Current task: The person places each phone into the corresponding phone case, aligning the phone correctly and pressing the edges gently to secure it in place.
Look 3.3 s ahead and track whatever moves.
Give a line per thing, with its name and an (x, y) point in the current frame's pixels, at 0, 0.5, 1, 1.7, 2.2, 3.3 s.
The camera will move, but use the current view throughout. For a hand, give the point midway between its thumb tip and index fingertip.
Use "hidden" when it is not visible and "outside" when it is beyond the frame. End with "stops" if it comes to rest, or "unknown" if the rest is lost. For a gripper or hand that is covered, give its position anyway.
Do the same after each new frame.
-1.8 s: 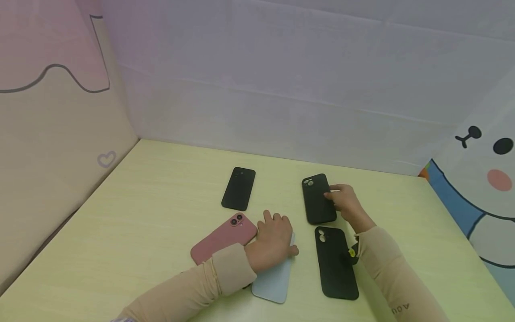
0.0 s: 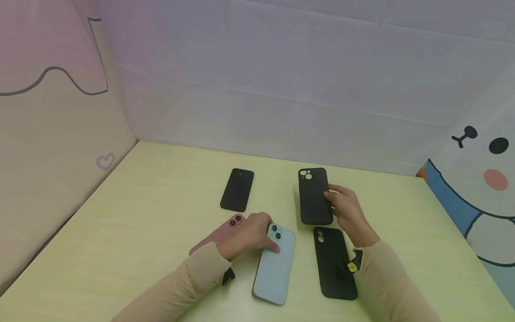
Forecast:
light blue phone: (274, 264) (274, 265) (274, 252) (268, 226) (268, 214) (271, 207)
black phone case with square camera cutout: (315, 196) (316, 196) (316, 196) (312, 197) (308, 201) (301, 205)
left hand: (274, 242) (273, 237) (268, 224) (259, 202) (259, 193) (260, 186)
right hand: (326, 188) (327, 187) (328, 187) (324, 188) (319, 191) (310, 196)

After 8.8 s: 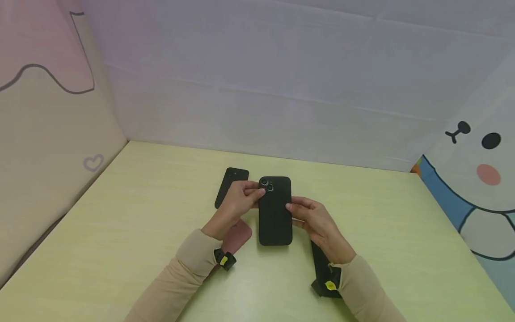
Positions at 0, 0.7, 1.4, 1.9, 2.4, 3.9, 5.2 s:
black phone case with square camera cutout: (275, 210) (278, 215) (282, 199) (285, 192) (284, 191) (285, 186) (278, 189)
left hand: (263, 189) (269, 191) (270, 199) (266, 198) (264, 196) (256, 182) (248, 180)
right hand: (286, 203) (291, 201) (298, 189) (300, 186) (302, 179) (312, 175) (304, 178)

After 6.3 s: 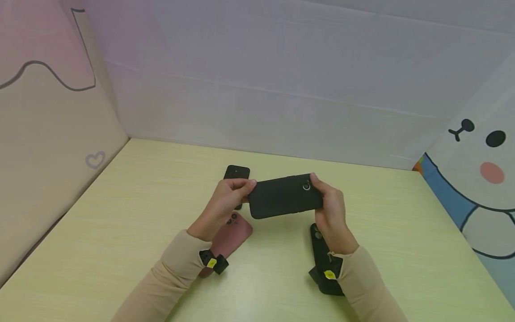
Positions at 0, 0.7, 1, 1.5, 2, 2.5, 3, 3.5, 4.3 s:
black phone case with square camera cutout: (286, 196) (289, 197) (288, 196) (290, 191) (286, 184) (282, 183) (287, 198) (285, 189) (283, 194)
left hand: (255, 183) (258, 185) (257, 183) (264, 198) (263, 193) (263, 196) (266, 204) (264, 200) (269, 203)
right hand: (311, 175) (314, 175) (313, 175) (318, 173) (313, 173) (310, 178) (313, 177) (299, 182) (295, 188)

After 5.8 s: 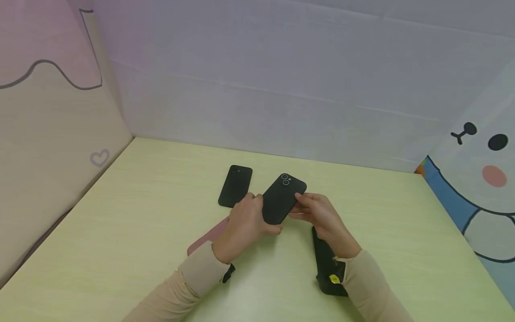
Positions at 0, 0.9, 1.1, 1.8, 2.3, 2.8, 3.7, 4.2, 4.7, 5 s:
black phone case with square camera cutout: (281, 202) (281, 212) (281, 217) (282, 226) (281, 229) stops
left hand: (270, 218) (273, 228) (274, 232) (276, 242) (276, 244) (275, 246) (274, 249) (273, 251) (271, 236) (260, 216)
right hand: (291, 199) (309, 206) (315, 209) (323, 225) (324, 232) (321, 237) (321, 235) (327, 233) (331, 231) (332, 231)

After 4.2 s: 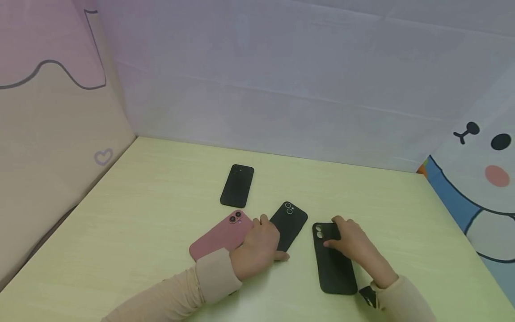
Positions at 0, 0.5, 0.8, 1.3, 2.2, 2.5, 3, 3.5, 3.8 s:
black phone case with oval camera cutout: (334, 258) (332, 258) (332, 258) (330, 256) (328, 254) (328, 254) (328, 254) (330, 250) (328, 241)
left hand: (274, 250) (272, 235) (262, 215) (247, 190) (239, 182) (240, 188) stops
right hand: (328, 233) (332, 230) (333, 230) (334, 233) (332, 233) (331, 233) (332, 229) (333, 225) (335, 216)

